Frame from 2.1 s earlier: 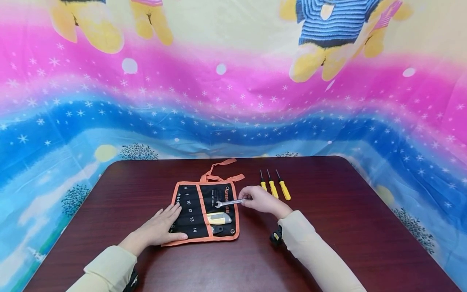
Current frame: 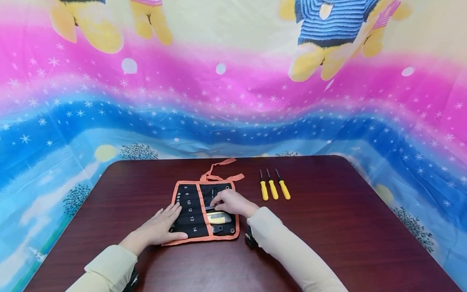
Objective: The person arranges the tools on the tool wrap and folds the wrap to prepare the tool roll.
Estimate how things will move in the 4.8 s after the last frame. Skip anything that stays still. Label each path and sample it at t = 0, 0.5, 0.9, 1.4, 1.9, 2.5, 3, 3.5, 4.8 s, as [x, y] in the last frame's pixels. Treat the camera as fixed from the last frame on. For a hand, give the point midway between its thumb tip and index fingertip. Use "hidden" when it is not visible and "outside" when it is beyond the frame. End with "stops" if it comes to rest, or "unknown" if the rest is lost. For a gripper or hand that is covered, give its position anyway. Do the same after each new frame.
right hand: [214, 208] [214, 207] [232, 206] [232, 209] [224, 209] [220, 209] [220, 205] [232, 186] [283, 176]

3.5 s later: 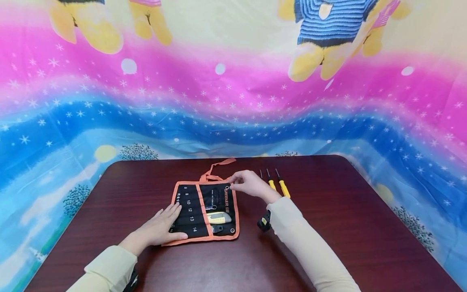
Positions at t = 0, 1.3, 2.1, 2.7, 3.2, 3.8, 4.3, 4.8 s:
yellow-handled screwdriver: [282, 183] [282, 183] [282, 183] [283, 184] [282, 178] [263, 172] [243, 179] [231, 190]
right hand: [232, 186] [283, 176] [286, 187] [288, 189] [289, 183] [272, 181] [255, 187] [245, 194]

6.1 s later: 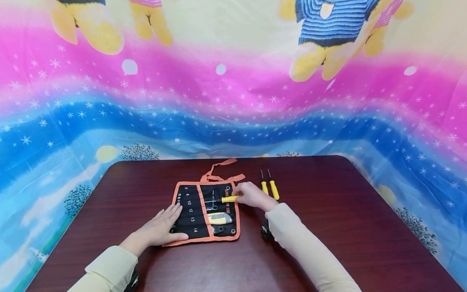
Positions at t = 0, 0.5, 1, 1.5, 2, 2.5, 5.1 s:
yellow-handled screwdriver: [223, 200] [214, 201] [211, 201] [211, 202] [211, 202] [206, 202] [207, 202]
right hand: [235, 200] [226, 200] [223, 202] [222, 198] [222, 203] [216, 201] [271, 169]

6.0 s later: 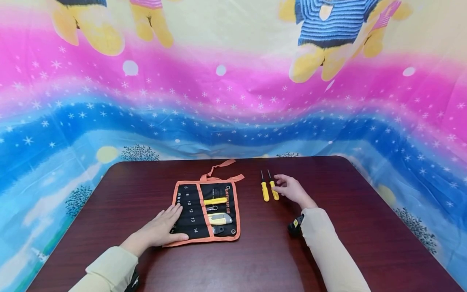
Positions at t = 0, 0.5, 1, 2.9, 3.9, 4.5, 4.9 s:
yellow-handled screwdriver: [272, 184] [272, 184] [273, 184] [228, 185] [221, 193] [213, 193] [209, 194]
right hand: [276, 183] [275, 187] [277, 188] [242, 189] [234, 194] [225, 192] [221, 193]

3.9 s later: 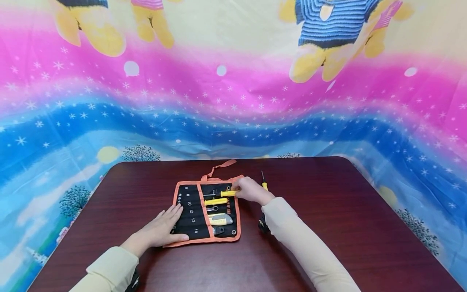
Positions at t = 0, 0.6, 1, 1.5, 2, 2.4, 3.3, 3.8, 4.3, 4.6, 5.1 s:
yellow-handled screwdriver: [222, 194] [214, 193] [210, 194] [209, 195] stops
right hand: [234, 195] [226, 192] [221, 193] [222, 193] [218, 192] [217, 190] [241, 174] [258, 175] [267, 181] [267, 186] [266, 189]

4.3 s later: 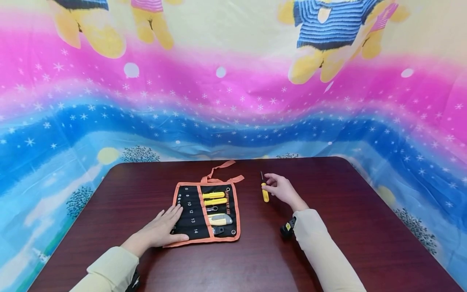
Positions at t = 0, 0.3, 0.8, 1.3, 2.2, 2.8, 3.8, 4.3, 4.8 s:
yellow-handled screwdriver: [263, 186] [264, 186] [263, 185] [263, 184] [252, 178] [234, 182] [220, 189] [213, 188] [208, 188]
right hand: [266, 182] [266, 186] [265, 189] [268, 191] [263, 188] [249, 189] [234, 189] [229, 187] [223, 188]

